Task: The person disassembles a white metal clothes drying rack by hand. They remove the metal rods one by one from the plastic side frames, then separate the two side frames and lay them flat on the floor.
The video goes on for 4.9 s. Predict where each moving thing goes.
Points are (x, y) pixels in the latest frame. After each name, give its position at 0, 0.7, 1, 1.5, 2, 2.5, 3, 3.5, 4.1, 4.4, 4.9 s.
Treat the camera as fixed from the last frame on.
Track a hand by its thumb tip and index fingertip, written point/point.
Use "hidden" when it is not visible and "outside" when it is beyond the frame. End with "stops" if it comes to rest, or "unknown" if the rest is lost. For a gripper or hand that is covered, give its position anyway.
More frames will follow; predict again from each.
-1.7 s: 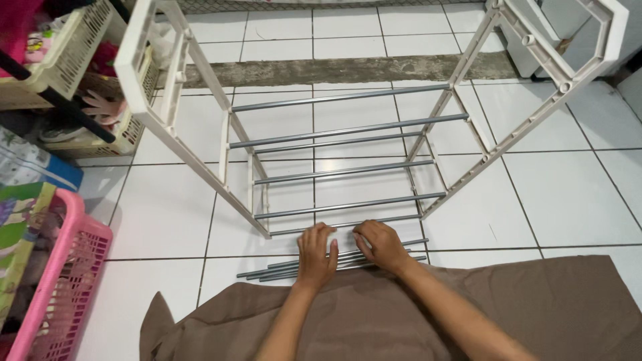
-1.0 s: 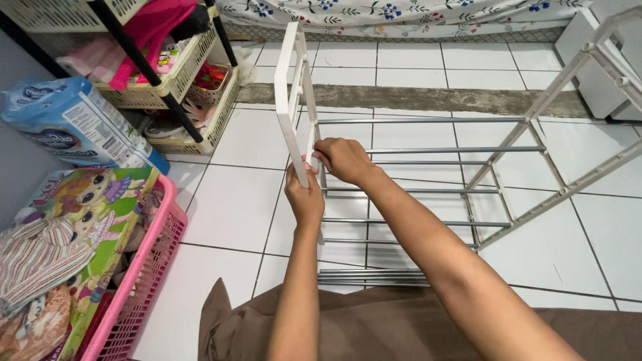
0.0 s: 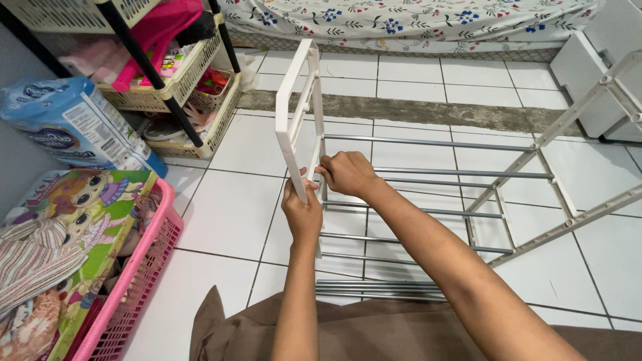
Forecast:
gray metal rod: (439, 171) (443, 178) (439, 178) (439, 171) (414, 173) (422, 177) (480, 221) (375, 254) (382, 286) (386, 283) hidden
white plastic side frame: (572, 165) (572, 165) (572, 165) (572, 165) (593, 166) (583, 168) (578, 166) (567, 175) stops
left hand: (307, 181)/(314, 187) (311, 180)/(310, 172) (307, 184)/(314, 171) (349, 196)/(328, 192) (497, 182)/(491, 173) (502, 189)/(497, 186) (492, 223)/(508, 217) (327, 250)/(326, 245) (314, 286)/(288, 281) (322, 274)/(304, 259) (336, 146)/(320, 129)
right hand: (318, 169)/(330, 171) (320, 170)/(325, 171) (315, 170)/(327, 171) (420, 177)/(422, 172) (572, 214)/(602, 199) (554, 199)/(556, 199) (551, 205)/(562, 199) (432, 253)/(440, 241) (405, 282)/(397, 275) (406, 292)/(401, 283) (364, 169)/(364, 166)

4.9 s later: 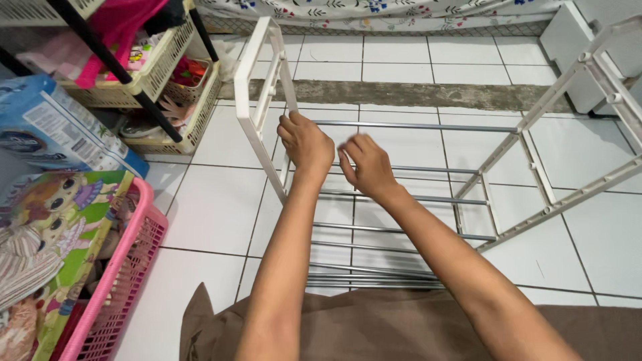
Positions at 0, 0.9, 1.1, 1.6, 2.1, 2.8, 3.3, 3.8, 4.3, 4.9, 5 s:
gray metal rod: (413, 125) (416, 125) (418, 128) (413, 123) (409, 124) (402, 136) (386, 139) (371, 160) (389, 139) (420, 159) (359, 167)
white plastic side frame: (276, 135) (281, 119) (280, 122) (279, 121) (275, 122) (272, 145) stops
white plastic side frame: (557, 150) (557, 150) (557, 150) (557, 150) (557, 150) (557, 150) (565, 133) (560, 137) (551, 139) (542, 144) (542, 144)
left hand: (315, 132)/(297, 116) (302, 127)/(298, 129) (304, 124)/(300, 131) (303, 130)/(305, 130) (296, 122)/(299, 132) (450, 143)/(452, 121) (492, 133)/(483, 127) (490, 154)/(486, 159) (485, 131)/(490, 121) (423, 149)/(419, 134) (353, 165)/(348, 153)
right hand: (344, 156)/(344, 152) (304, 121)/(312, 125) (304, 120)/(313, 125) (301, 124)/(311, 126) (308, 135)/(314, 136) (518, 117)/(543, 119) (519, 92)/(512, 106) (520, 92)/(516, 110) (506, 115)/(546, 102) (357, 176)/(361, 166) (360, 176)/(366, 155)

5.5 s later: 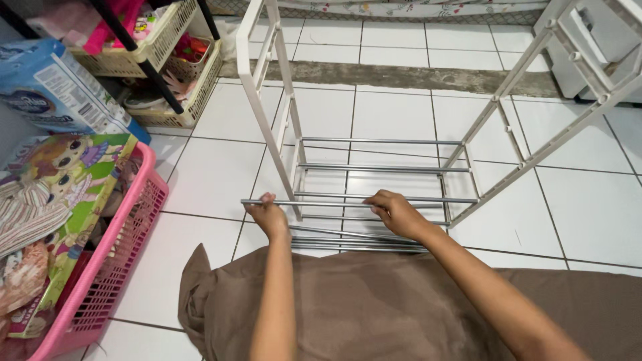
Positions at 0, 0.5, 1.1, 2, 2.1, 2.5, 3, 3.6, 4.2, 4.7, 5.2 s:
gray metal rod: (343, 204) (369, 240) hidden hidden hidden hidden hidden hidden hidden hidden hidden
gray metal rod: (386, 198) (386, 198) (387, 197) (386, 194) (385, 195) (386, 191) (384, 189) (375, 188) stops
white plastic side frame: (274, 110) (274, 110) (280, 112) (285, 110) (283, 113) (287, 113) (289, 114) (290, 120) (297, 124) (294, 122) (284, 123)
left hand: (265, 196)/(248, 194) (280, 204)/(267, 194) (298, 185)/(297, 185) (298, 180)/(301, 187) (297, 179)/(302, 190) (299, 183)/(301, 189) (305, 180)/(311, 179) (288, 189)/(288, 174) (303, 164)/(307, 176) (300, 162)/(305, 173) (292, 166)/(303, 173)
right hand: (374, 208)/(365, 202) (380, 239)/(374, 235) (308, 202)/(308, 197) (305, 197)/(304, 198) (306, 198)/(305, 199) (308, 200)/(311, 201) (309, 202)/(310, 201) (317, 176)/(311, 172) (306, 171)/(306, 173) (304, 169)/(306, 172) (314, 167)/(314, 163)

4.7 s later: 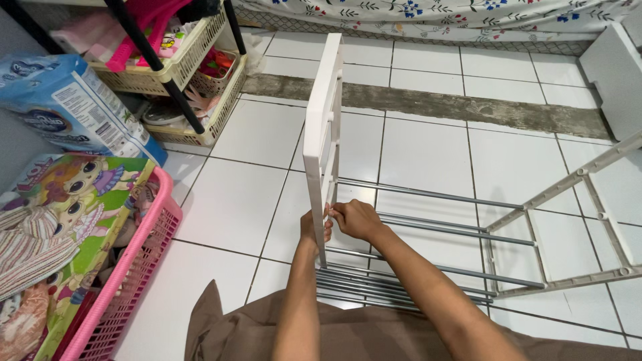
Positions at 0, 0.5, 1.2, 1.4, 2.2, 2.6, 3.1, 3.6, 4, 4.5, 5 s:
gray metal rod: (431, 266) (431, 266) (430, 267) (431, 254) (444, 263) (424, 261) (440, 263) (436, 259) (447, 263) (440, 287) (415, 324)
white plastic side frame: (326, 160) (314, 160) (311, 156) (305, 158) (319, 161) stops
white plastic side frame: (606, 211) (606, 211) (606, 211) (606, 211) (606, 211) (637, 189) (621, 184) (613, 185) (601, 182) (586, 189) (596, 179)
left hand: (327, 202)/(331, 214) (318, 205)/(328, 211) (317, 221)/(318, 220) (317, 221)/(314, 217) (482, 264)/(481, 251) (509, 273)/(511, 263) (506, 265)/(506, 262) (502, 264)/(491, 271) (505, 268)/(490, 269) (467, 264)/(455, 284) (443, 311)/(440, 307)
right hand: (332, 211)/(332, 214) (345, 213)/(345, 207) (325, 250)/(329, 250) (324, 249)/(334, 249) (532, 265)/(544, 270) (528, 242)/(523, 256) (537, 240)/(532, 246) (534, 244)/(531, 248) (534, 245)/(526, 251) (529, 246)/(522, 254) (453, 280)/(460, 277)

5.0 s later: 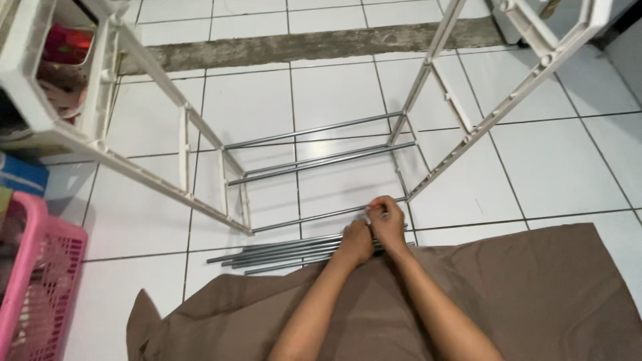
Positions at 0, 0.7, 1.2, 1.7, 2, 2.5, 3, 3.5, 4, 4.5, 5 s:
gray metal rod: (321, 263) (312, 274) (311, 268) stops
gray metal rod: (322, 163) (322, 163) (311, 164) (308, 166) (306, 170) (311, 163) (307, 165) (304, 165) (314, 158) (309, 170) (345, 145)
white plastic side frame: (471, 80) (471, 80) (468, 82) (473, 84) (469, 79) (467, 78) (456, 82) (454, 86) (469, 89) (469, 90) (481, 80)
left hand: (369, 239)/(368, 236) (355, 240)/(364, 233) (384, 154)/(381, 139) (386, 151)/(385, 152) (388, 150)/(383, 155) (389, 148)/(387, 149) (403, 152)/(401, 145) (400, 147)/(398, 150) (404, 156)/(407, 144) (403, 149)/(393, 158) (385, 127)/(387, 116)
right hand: (369, 210)/(375, 205) (363, 218)/(366, 221) (404, 154)/(421, 126) (409, 153)/(421, 132) (408, 155)/(418, 132) (408, 149)/(421, 120) (440, 141)/(436, 141) (407, 131)/(406, 146) (417, 132)/(405, 143) (418, 137)/(408, 149) (441, 164)/(432, 164)

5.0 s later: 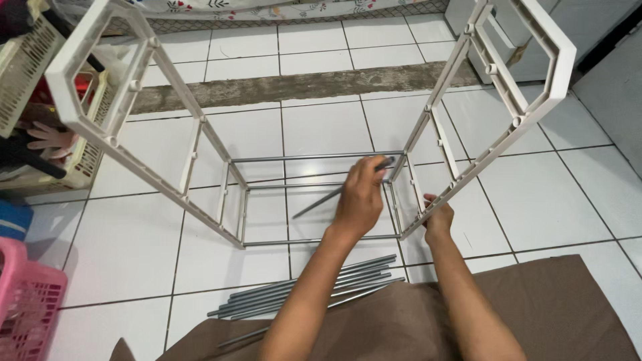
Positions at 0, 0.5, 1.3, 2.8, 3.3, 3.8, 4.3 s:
gray metal rod: (343, 189) (283, 251) (312, 269) (305, 251) stops
gray metal rod: (317, 156) (317, 156) (317, 156) (317, 156) (301, 171) (316, 166) (315, 164)
white plastic side frame: (166, 140) (166, 140) (166, 140) (173, 166) (169, 170) (185, 168) (171, 174)
white plastic side frame: (463, 120) (451, 136) stops
left hand: (379, 168)/(381, 159) (198, 254)/(199, 251) (244, 243)/(239, 240) (245, 216)/(219, 200) (223, 192)/(221, 190) (234, 185)/(237, 193) (232, 186)/(231, 194)
right hand: (433, 197)/(425, 197) (332, 250)/(328, 232) (349, 270)/(329, 264) (312, 228)/(311, 226) (252, 191)/(241, 182) (240, 183)/(242, 184) (230, 185)/(250, 188)

